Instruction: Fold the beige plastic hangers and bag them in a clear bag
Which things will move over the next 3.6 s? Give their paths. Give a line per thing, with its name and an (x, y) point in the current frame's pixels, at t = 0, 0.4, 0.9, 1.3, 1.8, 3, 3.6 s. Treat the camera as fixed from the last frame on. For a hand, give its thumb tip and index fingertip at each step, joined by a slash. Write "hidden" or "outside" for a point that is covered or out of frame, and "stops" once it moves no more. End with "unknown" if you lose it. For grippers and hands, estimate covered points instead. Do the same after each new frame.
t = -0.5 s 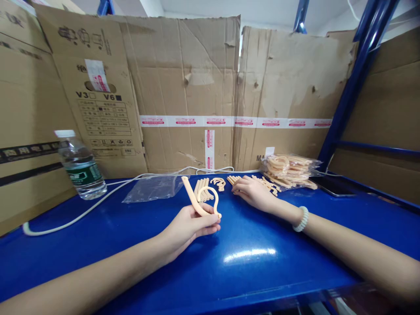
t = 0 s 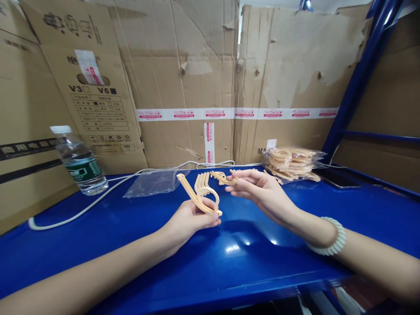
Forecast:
beige plastic hanger body with hook: (198, 201) (197, 202) (195, 203) (195, 203) (200, 199) (193, 192) (213, 207)
beige plastic hanger arm: (222, 179) (220, 187) (228, 182) (234, 187) (235, 189) (239, 192) (246, 204)
left hand: (226, 216)/(217, 210) (224, 217)/(218, 211) (223, 222)/(217, 211) (223, 223)/(217, 212) (224, 221)/(223, 212) (209, 195)/(206, 193) (193, 208)/(191, 207)
right hand: (238, 180)/(233, 178) (231, 200)/(231, 185) (226, 209)/(228, 200) (226, 214)/(226, 199) (225, 216)/(228, 205) (252, 190)/(250, 184) (264, 203)/(262, 199)

